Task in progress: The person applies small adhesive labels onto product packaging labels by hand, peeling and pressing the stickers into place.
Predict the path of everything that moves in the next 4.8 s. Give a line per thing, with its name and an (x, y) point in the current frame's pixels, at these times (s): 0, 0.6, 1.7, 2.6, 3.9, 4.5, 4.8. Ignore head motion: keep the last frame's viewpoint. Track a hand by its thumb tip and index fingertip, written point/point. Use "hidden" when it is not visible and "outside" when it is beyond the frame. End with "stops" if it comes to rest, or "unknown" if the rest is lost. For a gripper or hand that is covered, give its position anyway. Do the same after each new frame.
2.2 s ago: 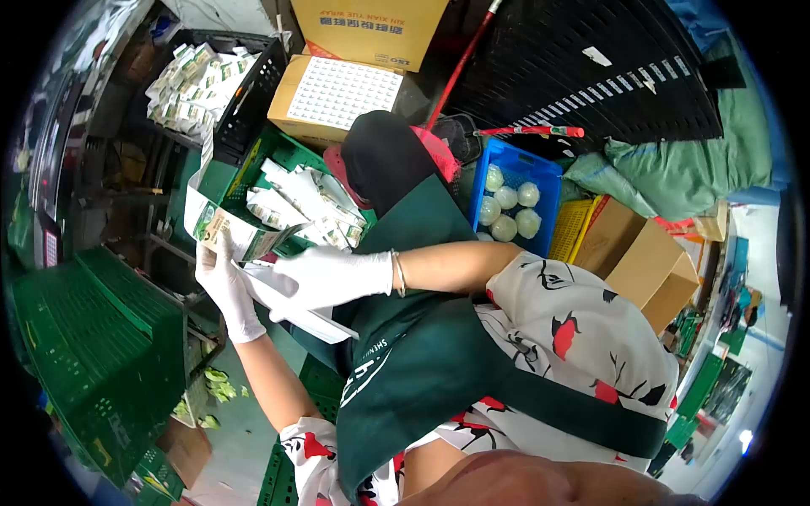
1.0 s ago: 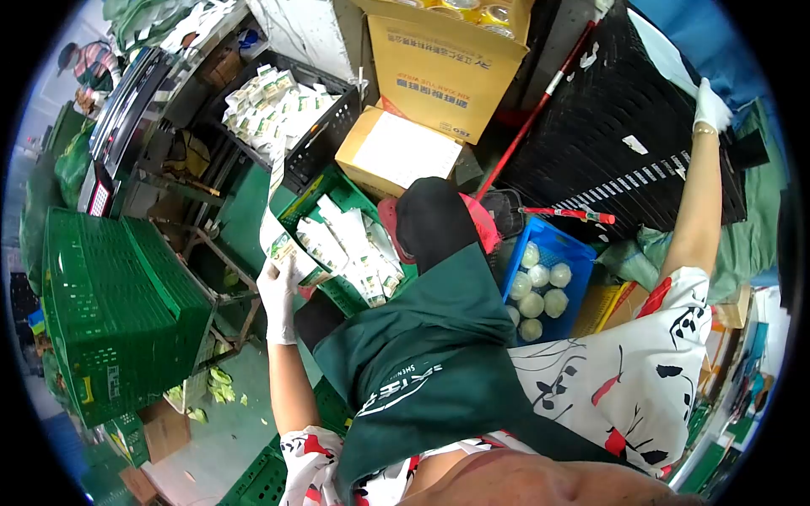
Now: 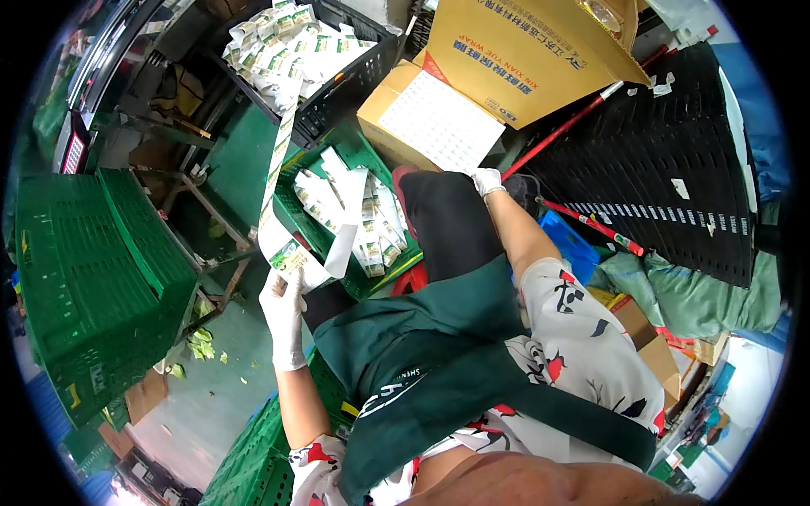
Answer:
long strip of green and white product labels: (289, 253) (285, 255) (296, 218) (258, 297) (314, 299) (327, 315) (342, 317)
sheet of small round stickers: (440, 123) (445, 127) (357, 261) (347, 295) (351, 339) (369, 315) (382, 324)
left hand: (297, 269)/(299, 263) (297, 268)/(255, 246) (306, 303)/(317, 304) (311, 343)/(281, 302) (339, 343)/(338, 340) (337, 352)/(337, 348) (347, 365)/(345, 361)
right hand: (470, 170)/(470, 175) (489, 141)/(484, 141) (446, 256)/(431, 220) (373, 322)/(357, 300) (382, 329)/(335, 338) (412, 255)/(403, 281) (352, 275)/(357, 300)

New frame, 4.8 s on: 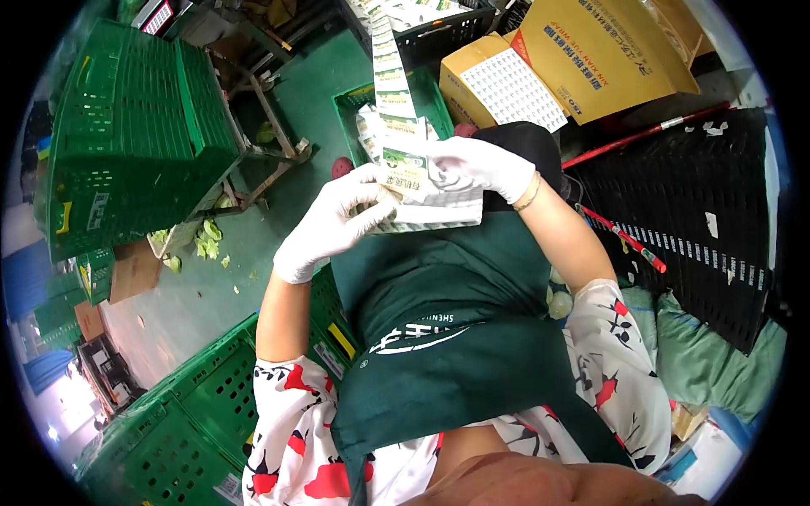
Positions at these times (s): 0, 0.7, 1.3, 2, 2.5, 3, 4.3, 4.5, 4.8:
long strip of green and white product labels: (404, 167) (431, 108) (402, 137) (374, 126) (395, 146) (400, 131) (378, 108) (350, 107) (318, 109)
sheet of small round stickers: (428, 210) (389, 215) (420, 259) (409, 249) (415, 236) (420, 258) (400, 215) (386, 197) (392, 194)
left hand: (392, 210)/(390, 209) (330, 169)/(349, 166) (408, 160)/(410, 138) (387, 148)/(393, 137) (405, 161)/(404, 141) (396, 151)/(401, 136) (376, 122)/(378, 115) (330, 109)/(348, 105) (302, 119)/(298, 106)
right hand: (425, 139)/(420, 164) (451, 99)/(420, 89) (456, 111)/(447, 127) (426, 159)/(427, 158) (410, 135)/(420, 127) (426, 131)/(430, 109) (397, 183)/(396, 163) (410, 168)/(405, 160) (421, 166)/(417, 159)

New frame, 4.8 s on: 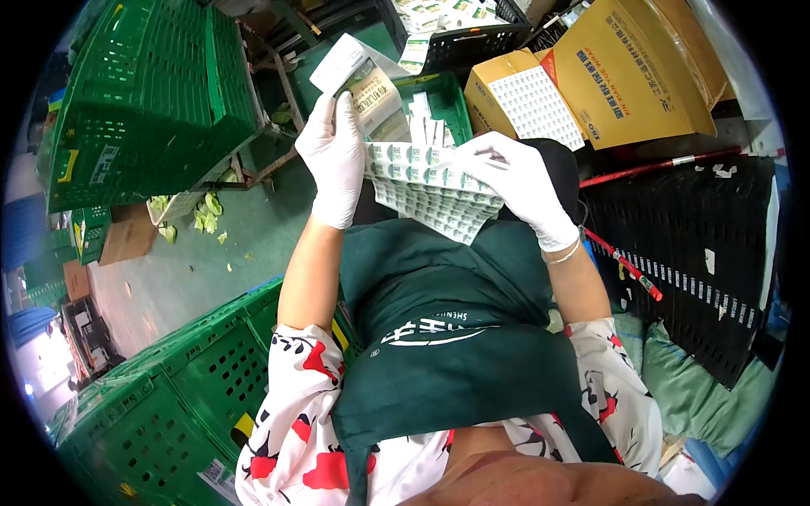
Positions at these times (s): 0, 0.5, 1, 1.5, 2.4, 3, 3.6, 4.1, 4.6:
long strip of green and white product labels: (367, 91) (365, 81) (355, 75) (363, 74) (376, 79) (402, 95) (418, 104) (433, 122) (440, 109)
sheet of small round stickers: (430, 187) (416, 192) (419, 188) (411, 194) (430, 197) (422, 226) (413, 254) (417, 251) (418, 249)
left hand: (349, 98)/(347, 84) (342, 91)/(334, 76) (332, 88)/(324, 70) (342, 84)/(335, 71) (357, 79)/(361, 76) (386, 92)/(391, 86) (416, 114)/(423, 108) (419, 128)/(422, 132) (436, 134)/(440, 117)
right hand: (464, 165)/(459, 157) (453, 172)/(458, 146) (442, 174)/(443, 166) (437, 171)/(436, 142) (454, 148)/(442, 128) (457, 124)/(454, 135) (477, 111)/(465, 131) (445, 127)/(449, 127) (457, 114)/(468, 100)

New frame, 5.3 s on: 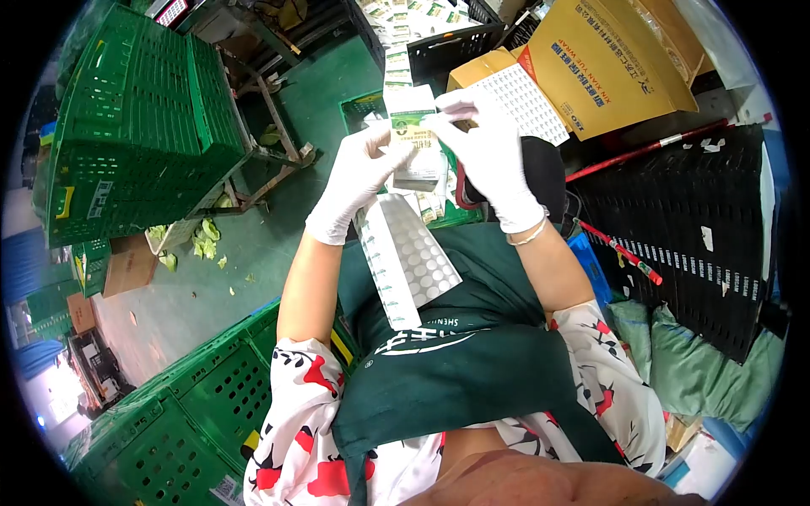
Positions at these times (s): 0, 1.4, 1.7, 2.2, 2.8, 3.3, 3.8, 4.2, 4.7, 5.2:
long strip of green and white product labels: (413, 126) (383, 84) (364, 81) (364, 78) (368, 77) (376, 86) (384, 88) (418, 118) (413, 129) (406, 139)
sheet of small round stickers: (405, 257) (419, 230) (411, 206) (416, 202) (420, 221) (417, 223) (405, 224) (393, 238) stops
left hand: (411, 147)/(417, 131) (377, 97)/(380, 87) (358, 97)/(355, 79) (361, 93)/(358, 75) (367, 96)/(367, 77) (373, 102)/(380, 93) (378, 100)/(386, 92) (418, 134)/(418, 106) (414, 142)/(420, 132) (402, 137)/(410, 128)
right hand: (433, 126)/(445, 105) (391, 183)/(394, 168) (402, 175)/(403, 166) (397, 168)/(400, 154) (406, 162)/(399, 143) (446, 127)/(456, 113) (417, 161)/(410, 157) (442, 113)/(485, 56) (460, 131)/(470, 92) (429, 166)/(438, 111)

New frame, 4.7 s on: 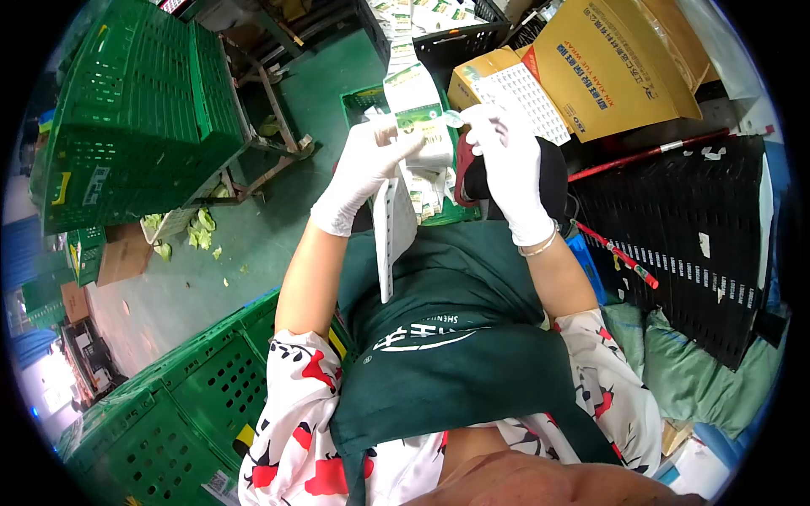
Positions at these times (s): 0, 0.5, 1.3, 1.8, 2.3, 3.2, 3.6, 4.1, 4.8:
long strip of green and white product labels: (419, 121) (412, 131) (356, 104) (298, 97) (331, 99) (312, 84) (317, 84) (404, 100) (411, 117)
sheet of small round stickers: (392, 230) (396, 233) (390, 196) (399, 165) (418, 190) (400, 184) (400, 190) (395, 255) (399, 257)
left hand: (420, 135)/(426, 126) (409, 129)/(416, 121) (347, 95)/(355, 89) (296, 102)/(306, 101) (328, 120)/(315, 99) (310, 110)/(293, 88) (315, 105)/(305, 86) (399, 121)/(399, 93) (412, 135)/(415, 122)
right hand: (468, 125)/(479, 87) (435, 159)/(446, 105) (414, 199)/(430, 154) (457, 169)/(452, 162) (464, 157)/(460, 128) (456, 159)/(451, 122) (450, 170)/(422, 151) (474, 102)/(465, 115) (453, 110)/(443, 119)

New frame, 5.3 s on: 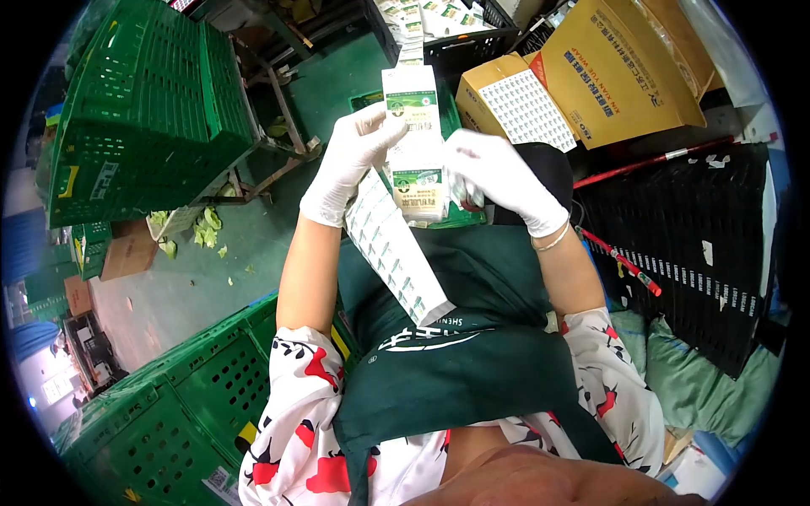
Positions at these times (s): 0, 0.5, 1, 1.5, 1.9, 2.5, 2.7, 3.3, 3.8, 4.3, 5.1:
long strip of green and white product labels: (411, 111) (426, 131) (429, 134) (417, 120) (433, 129) (363, 69) (343, 73) (366, 77) (420, 120) (417, 118) (411, 132)
sheet of small round stickers: (395, 250) (396, 266) (407, 266) (398, 258) (402, 268) (407, 190) (408, 197) (415, 212) (370, 264) (369, 253) (371, 263)
left hand: (406, 125)/(417, 117) (419, 143)/(424, 133) (432, 147)/(437, 133) (414, 136)/(419, 123) (429, 153)/(435, 130) (364, 91)/(357, 74) (346, 93)/(336, 78) (372, 100)/(357, 81) (413, 138)/(416, 108) (414, 129)/(420, 119) (414, 136)/(419, 132)
right hand: (442, 157)/(442, 161) (440, 129)/(453, 120) (448, 127)/(456, 110) (444, 160)/(444, 153) (451, 120)/(452, 97) (441, 190)/(441, 186) (441, 199)/(438, 192) (418, 176)/(401, 153) (471, 113)/(467, 142) (476, 119)/(468, 142) (459, 144)/(461, 147)

